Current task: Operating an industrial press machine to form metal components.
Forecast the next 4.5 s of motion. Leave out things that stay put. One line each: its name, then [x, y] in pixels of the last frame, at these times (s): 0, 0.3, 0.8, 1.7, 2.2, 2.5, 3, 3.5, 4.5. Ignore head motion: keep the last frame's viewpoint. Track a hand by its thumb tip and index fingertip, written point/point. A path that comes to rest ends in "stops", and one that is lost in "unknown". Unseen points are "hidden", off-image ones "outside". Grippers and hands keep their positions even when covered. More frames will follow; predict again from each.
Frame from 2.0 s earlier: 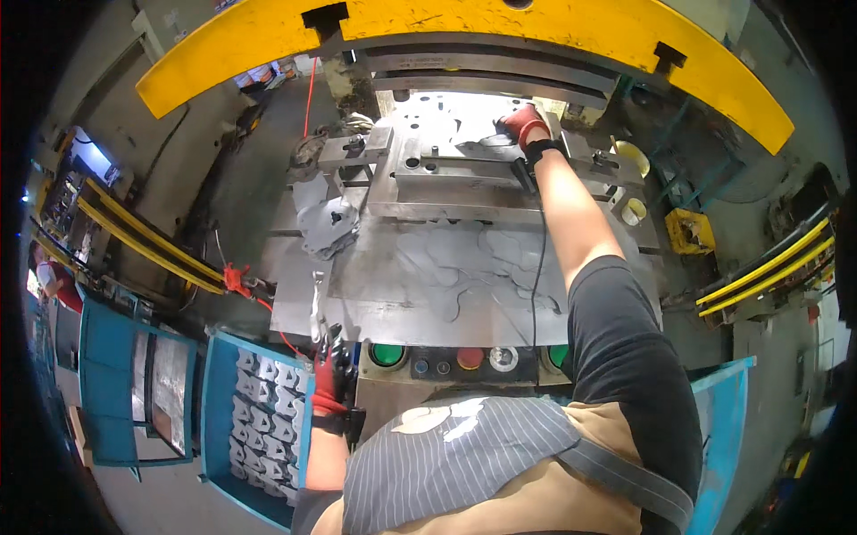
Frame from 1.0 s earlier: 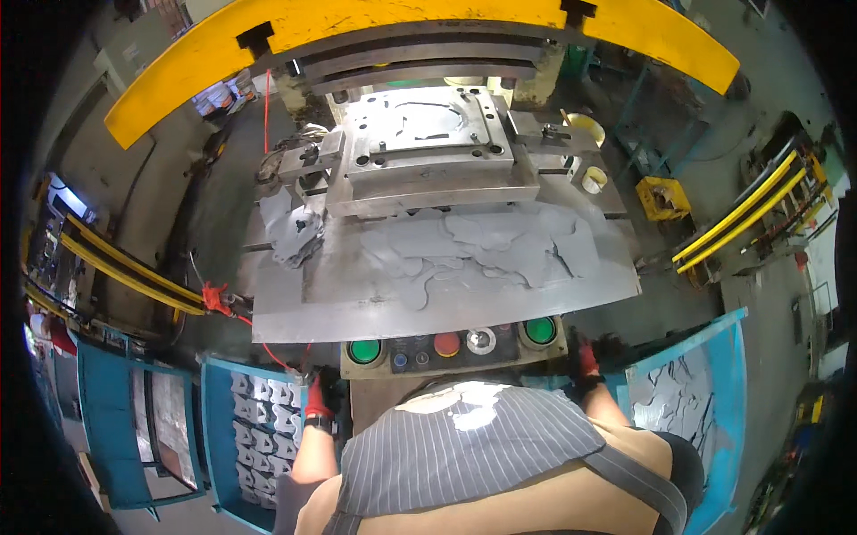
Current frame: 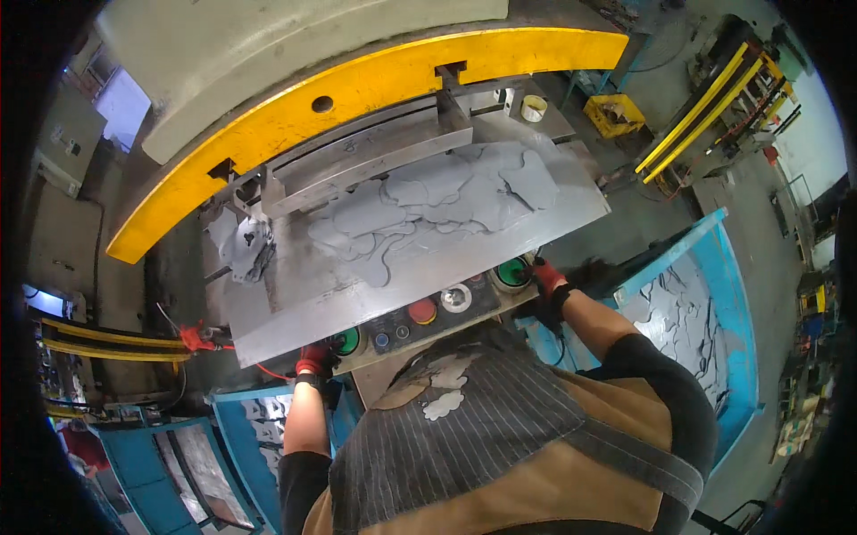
metal locking pliers: hidden hidden [293, 382] [289, 214] [332, 127] [282, 144] [254, 272] [238, 290] [249, 299]
flat sheet metal blank: [348, 92] [348, 92] [348, 92] [348, 92] [346, 92] [297, 95] [238, 249] stops
flat sheet metal blank: [533, 181] [533, 181] [539, 184] [572, 208] [591, 217] [578, 190] [489, 172] [440, 130] [350, 89]
left hand: [338, 340]/[334, 336] [332, 350]/[325, 339] [306, 377]/[310, 374] [301, 241]/[299, 231] [340, 129]/[337, 136] [295, 162]/[290, 155] [264, 275]/[269, 274] [238, 293]/[242, 306] [275, 323]/[274, 310]
right hand: [525, 266]/[523, 263] [549, 265]/[552, 254] [536, 217]/[543, 200] [587, 243]/[588, 244] [612, 245]/[604, 247] [590, 227]/[593, 218] [524, 198]/[520, 185] [493, 132]/[482, 122] [374, 72]/[373, 61]

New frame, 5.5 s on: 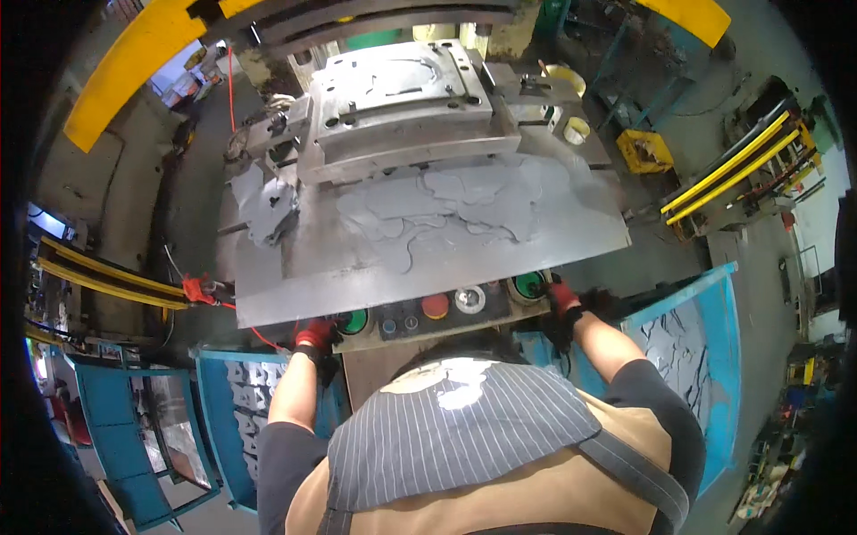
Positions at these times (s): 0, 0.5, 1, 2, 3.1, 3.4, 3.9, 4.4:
metal locking pliers: hidden hidden [288, 370] [295, 171] [294, 287] [306, 284] [315, 297] [283, 283]
flat sheet metal blank: [399, 76] [399, 76] [399, 76] [399, 76] [289, 244] [297, 245] [314, 255] [310, 256]
flat sheet metal blank: [548, 189] [548, 189] [548, 189] [535, 192] [531, 200] [527, 196] [532, 197] [453, 85]
left hand: [339, 325]/[339, 315] [329, 321]/[329, 317] [299, 368]/[302, 361] [301, 205]/[305, 187] [309, 310]/[309, 305] [322, 308]/[313, 303] [322, 309]/[319, 301] [291, 307]/[303, 292]
right hand: [541, 283]/[537, 279] [538, 280]/[535, 279] [571, 255]/[585, 241] [537, 239]/[543, 218] [538, 242]/[544, 229] [538, 238]/[541, 227] [541, 243]/[548, 225] [496, 110]/[490, 93]

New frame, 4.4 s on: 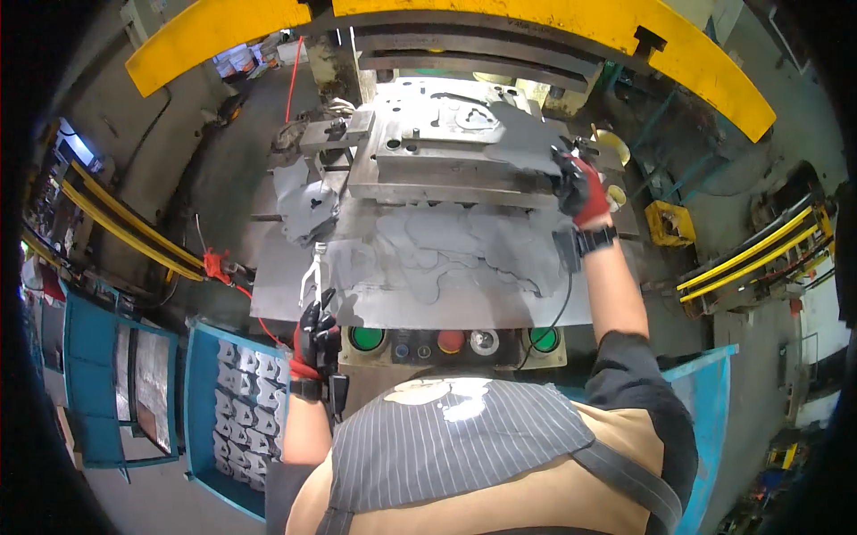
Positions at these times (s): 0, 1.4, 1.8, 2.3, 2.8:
metal locking pliers: [316, 281] [293, 358] [296, 354] [300, 349] [304, 344]
flat sheet metal blank: [525, 140] [462, 111] stops
left hand: [318, 306]/[333, 295] [306, 362]/[310, 362] [358, 337]/[351, 328] [352, 334]/[348, 332] [324, 345]/[326, 338]
right hand: [556, 172]/[554, 154] [579, 349]/[581, 343] [551, 337]/[552, 332] [548, 339]/[551, 330] [581, 327]/[586, 324]

